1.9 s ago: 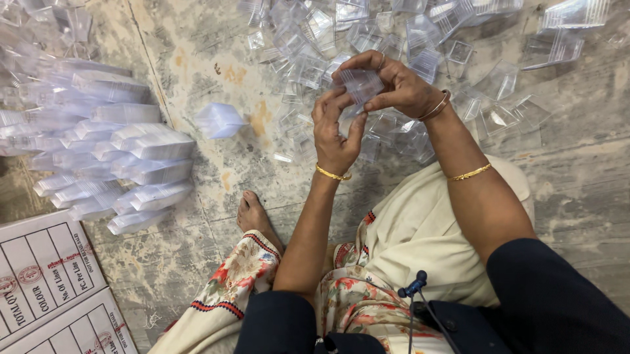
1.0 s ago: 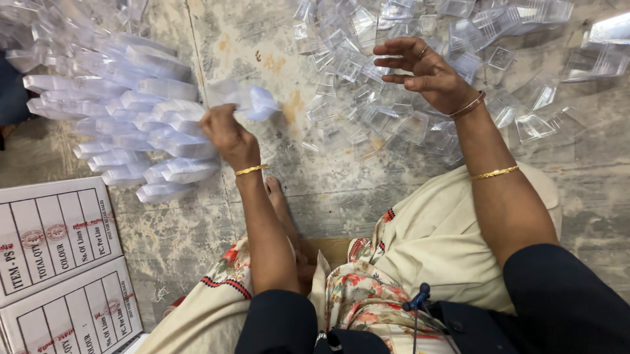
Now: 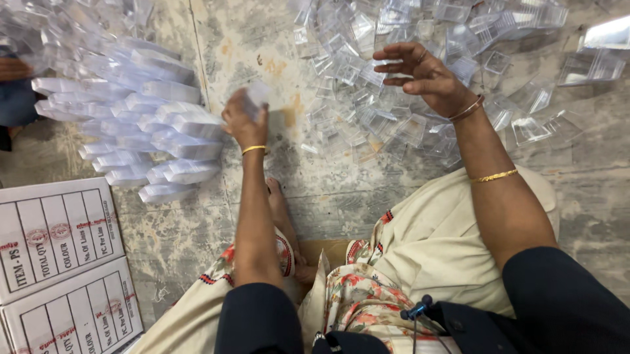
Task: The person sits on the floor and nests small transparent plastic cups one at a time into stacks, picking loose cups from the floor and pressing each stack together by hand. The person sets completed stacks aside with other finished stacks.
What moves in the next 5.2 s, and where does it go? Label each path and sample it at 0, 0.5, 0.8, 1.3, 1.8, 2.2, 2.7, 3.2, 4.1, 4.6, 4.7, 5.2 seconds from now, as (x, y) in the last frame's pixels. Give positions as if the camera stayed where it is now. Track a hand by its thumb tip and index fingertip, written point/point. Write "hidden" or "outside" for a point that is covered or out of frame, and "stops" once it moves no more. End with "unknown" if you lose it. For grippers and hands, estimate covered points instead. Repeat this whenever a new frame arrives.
tall stack of clear plastic cups: (255, 100) (215, 136) (214, 136) (248, 120) (348, 102) (366, 111) (369, 118) (373, 124) (379, 122) (379, 121) (375, 127) (376, 129)
left hand: (267, 108)/(243, 88) (222, 126)/(191, 145) (221, 128)/(193, 141) (262, 120)/(228, 110) (339, 127)/(332, 89) (355, 133)/(348, 100) (360, 141)/(353, 110) (364, 143)/(357, 115) (369, 144)/(363, 114) (363, 145)/(354, 116) stops
right hand: (406, 92)/(388, 50) (406, 91)/(389, 52) (405, 91)/(390, 53) (400, 94)/(384, 58) (381, 114)/(366, 73) (381, 122)/(369, 90) (388, 127)/(381, 94) (398, 128)/(388, 97) (410, 124)/(395, 93) (414, 117)/(398, 81) (405, 126)/(388, 95) (402, 132)/(390, 103)

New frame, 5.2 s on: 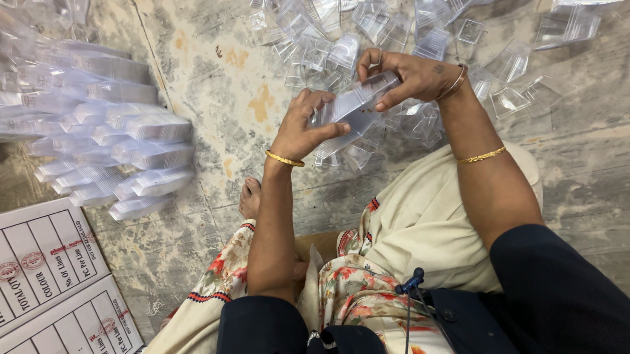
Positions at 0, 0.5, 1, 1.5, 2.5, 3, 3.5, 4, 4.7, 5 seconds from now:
tall stack of clear plastic cups: (352, 112) (355, 111) (353, 111) (352, 110) (314, 133) (339, 117) (371, 61) (391, 30) (367, 46) (366, 48)
short stack of clear plastic cups: hidden hidden hidden hidden (389, 61) (380, 74) hidden hidden hidden hidden
left hand: (346, 132)/(333, 102) (348, 133)/(337, 103) (345, 135)/(332, 103) (353, 127)/(339, 96) (293, 138)/(305, 103) (339, 125)/(325, 95) (337, 61)/(295, 15) (328, 40)/(338, 25) (304, 5)/outside (321, 31)/(320, 13)
right hand: (379, 112)/(364, 83) (380, 110)/(363, 80) (384, 109)/(368, 79) (375, 110)/(363, 78) (389, 80)/(388, 44) (379, 100)/(356, 63) (391, 95)/(372, 37) (407, 55)/(398, 7) (375, 78)/(363, 18) (374, 77)/(359, 23)

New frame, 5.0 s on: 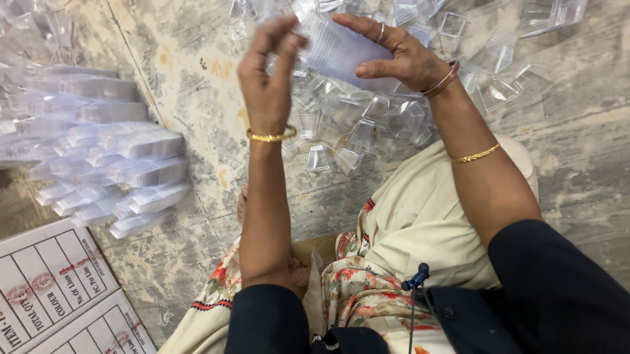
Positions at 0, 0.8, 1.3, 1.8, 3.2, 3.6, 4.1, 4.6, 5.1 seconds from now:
tall stack of clear plastic cups: (346, 53) (335, 80) (332, 83) (337, 85) (224, 113) stops
left hand: (299, 39)/(297, 21) (320, 84)/(313, 69) (319, 92)/(309, 91) (325, 91)/(303, 73) (320, 99)/(312, 84) (337, 97)/(323, 89) (326, 98)/(308, 96) (330, 101)/(313, 101) (334, 103)/(316, 106)
right hand: (359, 79)/(338, 26) (355, 92)/(329, 55) (353, 87)/(331, 62) (354, 93)/(338, 65) (351, 98)/(332, 72) (349, 92)/(341, 66) (350, 89)/(340, 65) (346, 98)/(330, 76) (345, 104)/(332, 77)

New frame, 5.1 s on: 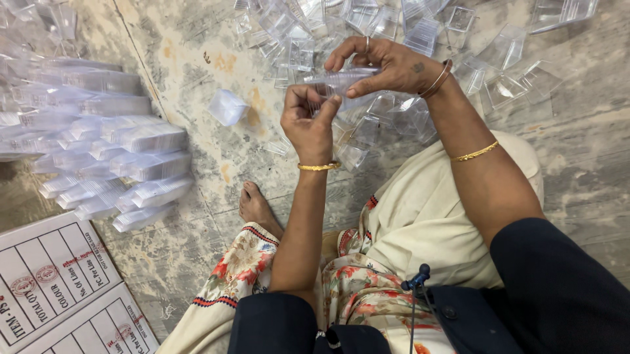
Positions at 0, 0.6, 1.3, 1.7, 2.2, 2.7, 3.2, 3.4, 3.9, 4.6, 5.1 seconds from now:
tall stack of clear plastic cups: (228, 107) (228, 107) (346, 99) (349, 89) (209, 133) (174, 154) stops
short stack of clear plastic cups: (342, 86) (357, 88) hidden hidden hidden hidden hidden hidden hidden hidden hidden
stack of nested clear plastic cups: hidden hidden hidden hidden hidden hidden hidden hidden (393, 38) (403, 25) (377, 64)
left hand: (338, 99)/(320, 101) (302, 94)/(278, 64) (317, 123)/(316, 107) (383, 140)/(381, 101) (231, 112)/(194, 126) (190, 141)/(177, 171) (316, 85)/(299, 83) (348, 61)/(325, 56) (350, 51)/(336, 34) (337, 45)/(333, 20) (362, 56)/(356, 12)
right hand: (350, 99)/(337, 72) (357, 102)/(326, 69) (352, 109)/(315, 66) (357, 50)/(319, 48) (354, 70)/(325, 52) (356, 73)/(330, 46) (377, 19)/(369, 10) outside (384, 24)/(380, 13) (390, 36)/(392, 5) (369, 93)/(369, 29)

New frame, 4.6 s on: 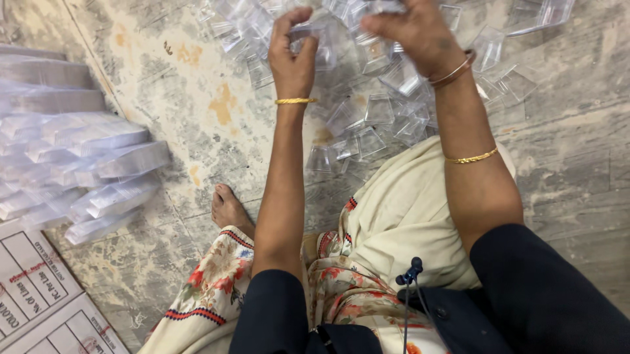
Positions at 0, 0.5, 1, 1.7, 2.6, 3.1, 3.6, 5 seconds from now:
stack of nested clear plastic cups: (382, 22) (355, 62) (507, 12) (436, 40) (444, 29) (432, 30) (419, 30) (436, 45)
left hand: (312, 38)/(307, 11) (339, 52)/(332, 4) outside (394, 35)/outside outside unknown
right hand: (369, 33)/outside (348, 93)/(348, 26) outside (440, 26)/outside (428, 20)/(440, 3) (418, 42)/outside (406, 36)/(422, 11) (451, 12)/(439, 9)

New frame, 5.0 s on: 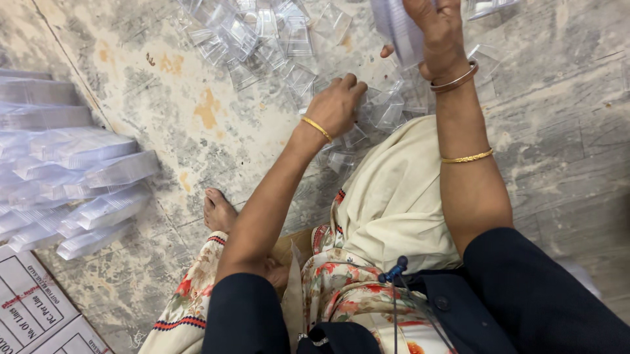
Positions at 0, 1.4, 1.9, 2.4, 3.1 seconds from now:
stack of nested clear plastic cups: (402, 28) (381, 29) (483, 22) (486, 23) (415, 59)
left hand: (350, 110)/(361, 92) outside/(334, 2) unknown
right hand: outside (369, 31)/outside outside outside (442, 1)/(385, 3)

